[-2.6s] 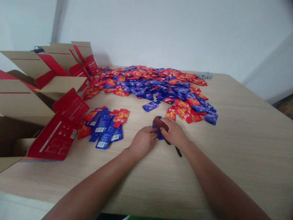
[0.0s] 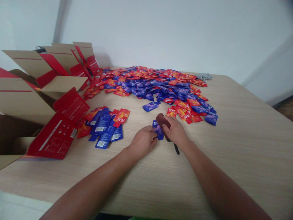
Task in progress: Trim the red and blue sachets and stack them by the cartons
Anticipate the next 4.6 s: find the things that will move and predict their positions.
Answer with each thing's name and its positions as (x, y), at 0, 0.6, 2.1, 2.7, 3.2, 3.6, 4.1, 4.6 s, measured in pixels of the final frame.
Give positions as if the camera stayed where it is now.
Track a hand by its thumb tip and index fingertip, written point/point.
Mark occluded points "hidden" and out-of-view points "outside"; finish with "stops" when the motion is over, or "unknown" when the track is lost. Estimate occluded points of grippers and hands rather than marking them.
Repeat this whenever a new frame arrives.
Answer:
folded brown cloth with dark strap: (163, 122) (160, 124) (159, 128) (162, 123) (161, 125) (161, 123) (159, 124) (158, 125)
blue sachet: (158, 129) (158, 132) (156, 134) (158, 131) (157, 133) (159, 133) (159, 137) (159, 139)
right hand: (165, 125)/(162, 118) (162, 128)/(158, 121) (161, 133)/(155, 126) (164, 127)/(161, 119) (162, 128)/(158, 122) (163, 128)/(160, 120) (161, 128)/(157, 121) (161, 131)/(158, 120)

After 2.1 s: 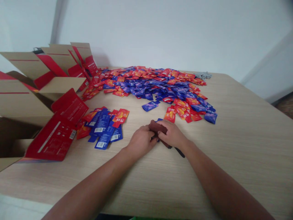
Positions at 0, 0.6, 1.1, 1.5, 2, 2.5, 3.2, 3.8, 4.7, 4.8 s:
folded brown cloth with dark strap: (158, 128) (162, 122) (160, 124) (161, 122) (159, 124) (157, 125) (159, 122) (163, 120) (162, 122) (161, 123)
right hand: (161, 133)/(155, 125) (163, 126)/(160, 119) (162, 128)/(158, 121) (163, 127)/(159, 120) (161, 127)/(157, 120) (160, 130)/(157, 120) (161, 127)/(158, 120) (165, 124)/(162, 116) (164, 126)/(162, 119) (163, 128)/(159, 122)

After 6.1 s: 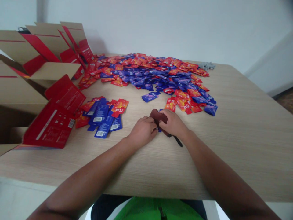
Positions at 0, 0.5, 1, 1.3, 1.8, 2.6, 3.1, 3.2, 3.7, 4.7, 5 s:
folded brown cloth with dark strap: (158, 117) (158, 118) (160, 114) (157, 120) (162, 113) (160, 114) (163, 112) (163, 112) (163, 112) stops
blue sachet: (159, 127) (159, 128) (158, 124) (157, 125) (158, 121) (158, 123) (130, 107) (119, 105) stops
blue sachet: (150, 97) (150, 97) (150, 97) (150, 97) (150, 97) (150, 97) (150, 97) (150, 97) (150, 97) (149, 107) (153, 111)
left hand: (157, 130)/(157, 132) (156, 130)/(156, 131) (156, 129)/(154, 132) (155, 128)/(153, 132) (156, 129)/(152, 132) (160, 126)/(152, 117) (130, 112)/(126, 110) (120, 109)/(114, 106) (145, 108)/(144, 97) (157, 115)/(153, 106) (158, 120)/(158, 112)
right hand: (161, 121)/(158, 115) (161, 124)/(157, 117) (162, 119)/(161, 113) (160, 125)/(156, 118) (163, 117)/(163, 111) (162, 119)/(160, 113) (164, 116)/(165, 110) (164, 115)/(165, 109) (164, 116)/(165, 109) (167, 113)/(168, 108) (166, 113)/(167, 107)

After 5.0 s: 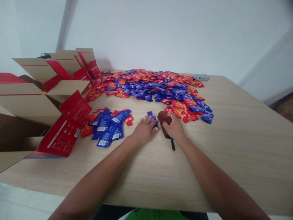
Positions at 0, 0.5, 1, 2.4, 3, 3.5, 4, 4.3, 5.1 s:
folded brown cloth with dark strap: (164, 120) (164, 120) (156, 126) (160, 122) (158, 124) (158, 123) (156, 126) (162, 121) (156, 127)
blue sachet: (152, 120) (154, 127) hidden (155, 132) (155, 132) (155, 132) (157, 139) (155, 131) (157, 140)
left hand: (158, 129)/(157, 121) (156, 138)/(158, 135) (157, 142)/(158, 146) stops
right hand: (165, 122)/(166, 116) (162, 122)/(165, 115) (157, 130)/(154, 121) (160, 125)/(158, 119) (158, 127)/(156, 120) (157, 128)/(156, 118) (157, 129)/(154, 121) (162, 124)/(162, 117) (157, 130)/(154, 122)

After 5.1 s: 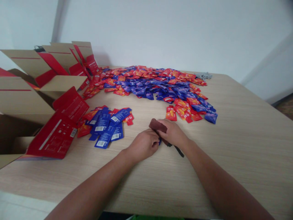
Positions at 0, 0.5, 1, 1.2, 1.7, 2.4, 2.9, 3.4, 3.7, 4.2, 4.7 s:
folded brown cloth with dark strap: (158, 126) (161, 122) (158, 126) (161, 122) (168, 119) (158, 127) (161, 122) (157, 127) (161, 122) (160, 123) (158, 126)
blue sachet: (159, 141) (158, 132) (159, 141) (158, 133) (158, 134) (153, 135) (158, 138) (156, 143) (157, 138) (157, 139) (157, 141)
left hand: (158, 143)/(159, 147) (158, 143)/(159, 148) (157, 143)/(160, 147) (158, 143)/(159, 148) (154, 144)/(164, 143) (155, 138)/(154, 134) (157, 141)/(158, 135) (156, 141)/(156, 139) (158, 142)/(159, 136) (157, 141)/(159, 136) (156, 141)/(157, 138)
right hand: (159, 130)/(156, 122) (161, 126)/(160, 118) (159, 131)/(155, 122) (161, 126)/(160, 118) (166, 120)/(168, 114) (158, 130)/(155, 122) (161, 126)/(160, 118) (159, 132)/(154, 124) (161, 126)/(160, 118) (161, 128)/(158, 119) (159, 131)/(155, 123)

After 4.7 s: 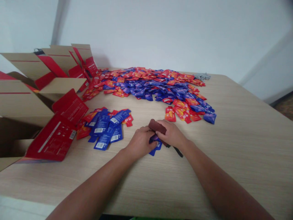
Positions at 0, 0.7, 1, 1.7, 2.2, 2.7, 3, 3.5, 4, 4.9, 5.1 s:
folded brown cloth with dark strap: (157, 127) (159, 124) (158, 128) (161, 123) (157, 128) (163, 121) (162, 121) (161, 122) (167, 119) (158, 127) (158, 127)
blue sachet: (156, 142) (157, 140) (156, 143) (157, 139) (156, 143) (157, 138) (156, 138) (155, 141) (157, 131) (156, 137) (156, 137)
left hand: (156, 142)/(156, 139) (156, 142)/(158, 137) (155, 142)/(156, 138) (157, 142)/(157, 137) (155, 142)/(155, 138) (156, 142)/(157, 135) (155, 142)/(154, 134) (152, 142)/(151, 139) (152, 138)/(156, 137) (154, 142)/(161, 142) (154, 142)/(161, 144)
right hand: (158, 132)/(154, 124) (159, 129)/(157, 120) (158, 133)/(153, 125) (160, 127)/(160, 119) (158, 133)/(154, 124) (162, 126)/(162, 119) (162, 125)/(162, 119) (161, 126)/(161, 117) (166, 120)/(168, 114) (158, 131)/(155, 123) (158, 132)/(155, 123)

